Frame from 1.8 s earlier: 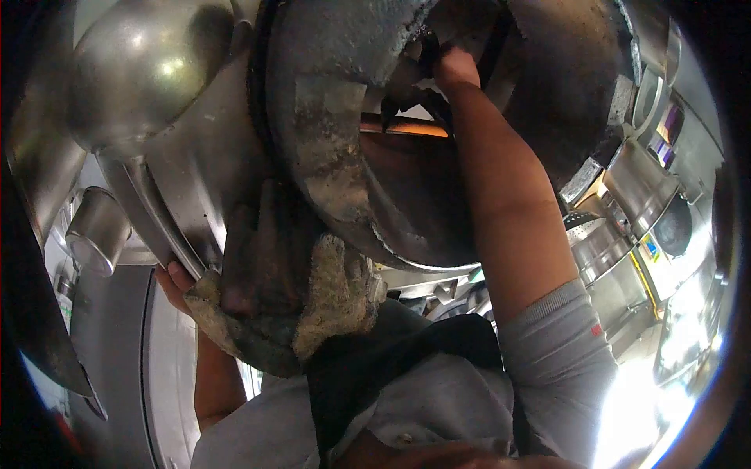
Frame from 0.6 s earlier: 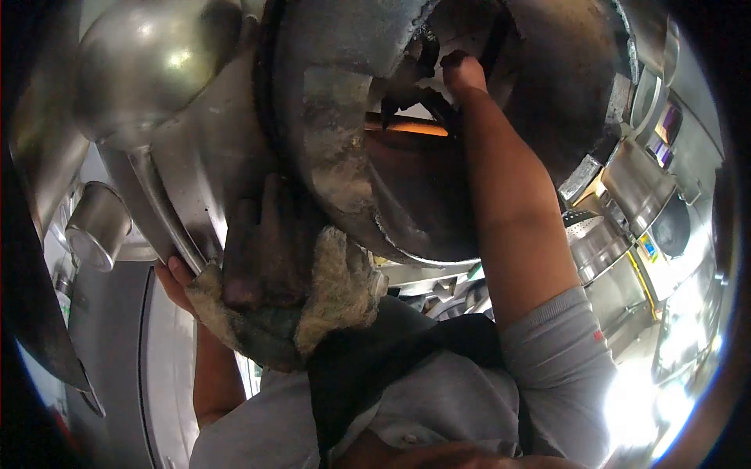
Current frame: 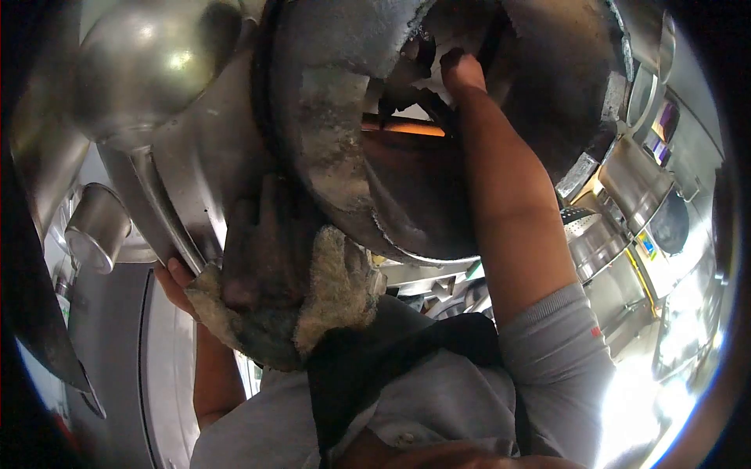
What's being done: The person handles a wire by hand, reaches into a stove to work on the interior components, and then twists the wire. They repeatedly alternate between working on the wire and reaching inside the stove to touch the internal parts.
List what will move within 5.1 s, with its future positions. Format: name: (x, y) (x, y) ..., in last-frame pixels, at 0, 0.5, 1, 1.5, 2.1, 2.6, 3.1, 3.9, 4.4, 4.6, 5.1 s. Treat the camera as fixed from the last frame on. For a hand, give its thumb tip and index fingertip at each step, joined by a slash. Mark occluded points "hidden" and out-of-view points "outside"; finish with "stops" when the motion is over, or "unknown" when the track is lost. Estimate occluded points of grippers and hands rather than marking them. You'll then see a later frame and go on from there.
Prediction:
thin metal wire: (452, 45) (443, 43) (444, 41) (444, 41) (441, 44) (447, 43) (451, 63) (434, 79) stops
left hand: (182, 261)/(168, 248) (203, 262)/(174, 255) (186, 264)/(176, 251) (173, 258)/(164, 246) (187, 262)/(167, 255) (170, 258)/(169, 246) stops
right hand: (444, 55)/(448, 54) (439, 56)/(441, 55) (441, 56)/(443, 53) (439, 53)/(442, 51) (436, 53)/(440, 53) (441, 50)/(446, 51) (451, 65)/(451, 62) (435, 83)/(436, 80) (436, 80)/(440, 77) (441, 76)/(444, 76) (437, 74)/(441, 69)

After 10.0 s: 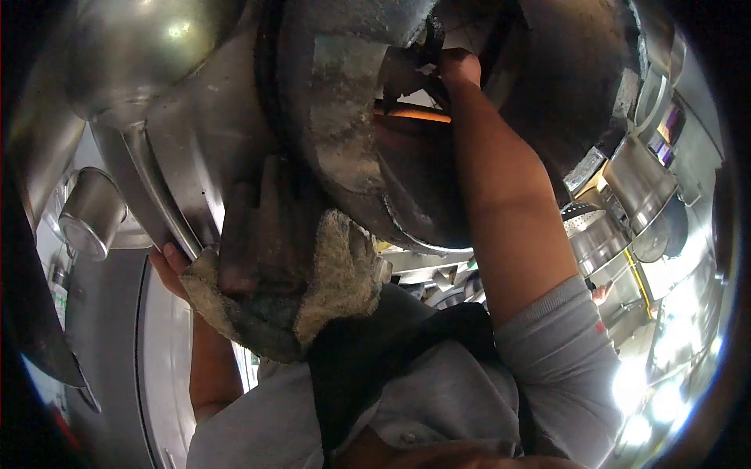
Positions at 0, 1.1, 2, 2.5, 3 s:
left hand: (168, 244)/(168, 234) (163, 244)/(171, 229) (166, 248)/(166, 231) (179, 248)/(157, 239) (186, 249)/(163, 239)

